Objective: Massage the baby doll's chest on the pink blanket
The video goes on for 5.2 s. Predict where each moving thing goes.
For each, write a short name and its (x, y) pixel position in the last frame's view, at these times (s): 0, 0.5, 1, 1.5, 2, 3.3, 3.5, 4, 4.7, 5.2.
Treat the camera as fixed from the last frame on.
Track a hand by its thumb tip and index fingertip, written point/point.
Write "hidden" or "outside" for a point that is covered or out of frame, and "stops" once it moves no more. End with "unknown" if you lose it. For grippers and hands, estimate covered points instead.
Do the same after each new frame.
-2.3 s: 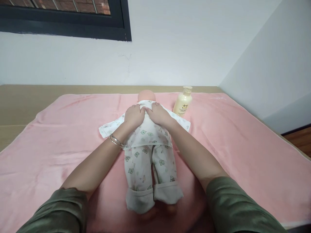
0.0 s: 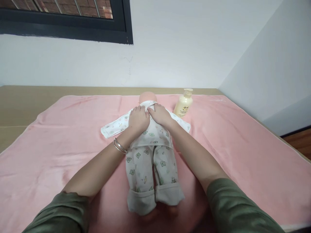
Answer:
right hand: (148, 107)/(153, 105) (148, 108)/(153, 106) (147, 112)/(150, 108) (147, 112)/(150, 110) (148, 109)/(153, 108) (148, 108)/(152, 108) (148, 109)/(152, 110) (147, 114)/(150, 112) (151, 114)/(152, 114) (151, 108)/(152, 109)

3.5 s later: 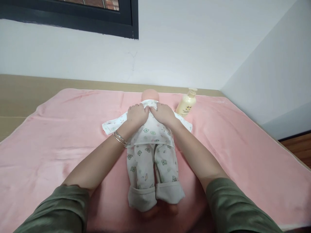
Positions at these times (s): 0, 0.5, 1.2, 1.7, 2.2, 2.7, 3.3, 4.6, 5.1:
left hand: (148, 106)/(143, 109) (148, 106)/(145, 108) (149, 109)/(148, 106) (153, 113)/(149, 107) (147, 106)/(145, 107) (149, 107)/(146, 109) (149, 106)/(145, 107) (148, 105)/(145, 107) (148, 111)/(148, 109)
right hand: (151, 106)/(155, 107) (150, 111)/(153, 109) (154, 112)/(154, 112) (154, 105)/(155, 106) (153, 107)/(154, 110) (152, 107)/(155, 110) (152, 106)/(155, 108) (151, 112)/(153, 114) (153, 105)/(156, 109)

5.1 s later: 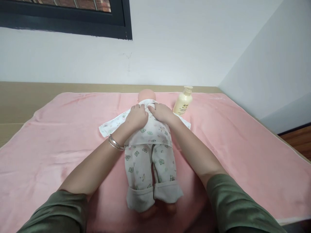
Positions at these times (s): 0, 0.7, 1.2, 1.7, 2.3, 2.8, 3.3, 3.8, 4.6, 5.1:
left hand: (145, 111)/(145, 109) (148, 112)/(147, 109) (145, 108)/(143, 108) (142, 105)/(143, 109) (143, 106)/(142, 108) (142, 106)/(141, 108) (142, 105)/(143, 109) (144, 108)/(143, 109) (144, 108)/(143, 111) (145, 110)/(144, 110)
right hand: (149, 105)/(153, 108) (149, 105)/(152, 106) (149, 107)/(150, 106) (146, 111)/(151, 108) (148, 106)/(151, 106) (147, 106)/(150, 106) (145, 109)/(148, 107) (147, 106)/(151, 107) (147, 107)/(150, 108) (149, 104)/(152, 108)

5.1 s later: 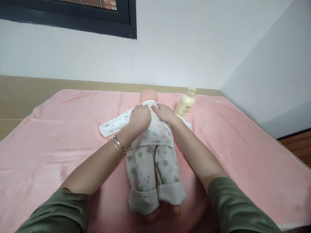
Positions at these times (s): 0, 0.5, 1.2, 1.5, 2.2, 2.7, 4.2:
left hand: (148, 111)/(147, 110) (147, 107)/(146, 109) (145, 106)/(143, 109) (148, 111)/(147, 109) (147, 105)/(144, 108) (147, 105)/(144, 108) (141, 105)/(143, 108)
right hand: (152, 105)/(155, 109) (151, 108)/(152, 107) (151, 110)/(151, 108) (151, 106)/(154, 106) (152, 104)/(156, 106) (151, 105)/(154, 105) (149, 108)/(148, 102)

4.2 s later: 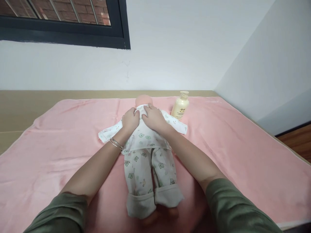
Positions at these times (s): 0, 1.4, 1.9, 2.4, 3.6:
left hand: (137, 110)/(139, 113) (158, 82)/(164, 87) unknown
right hand: (144, 113)/(143, 107) (183, 81)/(190, 70) (171, 89)/(172, 88) (173, 92)/(177, 89) (173, 99)/(179, 86)

